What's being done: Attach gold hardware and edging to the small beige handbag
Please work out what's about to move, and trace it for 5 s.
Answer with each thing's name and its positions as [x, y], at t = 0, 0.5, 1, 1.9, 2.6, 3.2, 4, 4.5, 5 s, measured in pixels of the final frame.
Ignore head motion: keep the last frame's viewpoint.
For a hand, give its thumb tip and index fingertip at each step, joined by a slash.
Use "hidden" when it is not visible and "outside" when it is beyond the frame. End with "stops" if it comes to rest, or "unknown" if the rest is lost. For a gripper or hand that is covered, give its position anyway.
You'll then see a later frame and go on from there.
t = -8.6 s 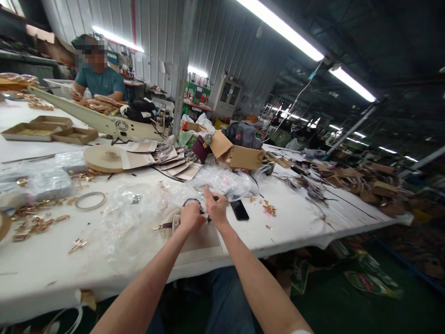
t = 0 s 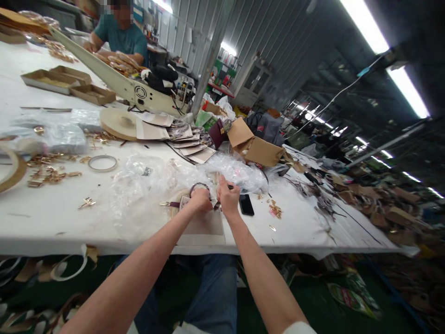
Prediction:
dark-handled screwdriver: [224, 197] [221, 195] [225, 198] [218, 197] [199, 196] [203, 197] [201, 195] [198, 199] [202, 193]
left hand: [212, 207]/[208, 202] [213, 206]/[209, 202] [208, 200]/[210, 198] [189, 201]/[185, 201] [189, 204]/[177, 207] [184, 206]/[178, 208] stops
right hand: [221, 176]/[223, 194] [216, 176]/[219, 195] [224, 176]/[223, 195] [220, 173]/[215, 192] [204, 172]/[202, 192] [208, 168]/[209, 189] [207, 163]/[209, 181] [206, 173]/[203, 195] [209, 164]/[211, 183]

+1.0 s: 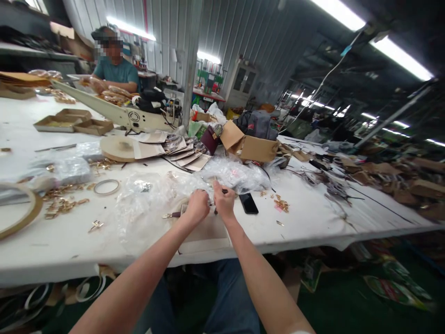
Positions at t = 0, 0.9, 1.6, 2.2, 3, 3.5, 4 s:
small beige handbag: [204, 225] [200, 228] [197, 229] [198, 228] [197, 231] stops
dark-handled screwdriver: [220, 201] [211, 201] [194, 203] [198, 203] [198, 202] [193, 207] [198, 200]
left hand: [207, 206]/[209, 204] [188, 210]/[185, 210] [188, 213]/[178, 217] [184, 215]/[179, 218] stops
right hand: [216, 180]/[218, 198] [208, 178]/[209, 197] [195, 180]/[197, 199] [197, 175]/[203, 195] [198, 171]/[203, 187] [196, 181]/[198, 201] [200, 171]/[206, 189]

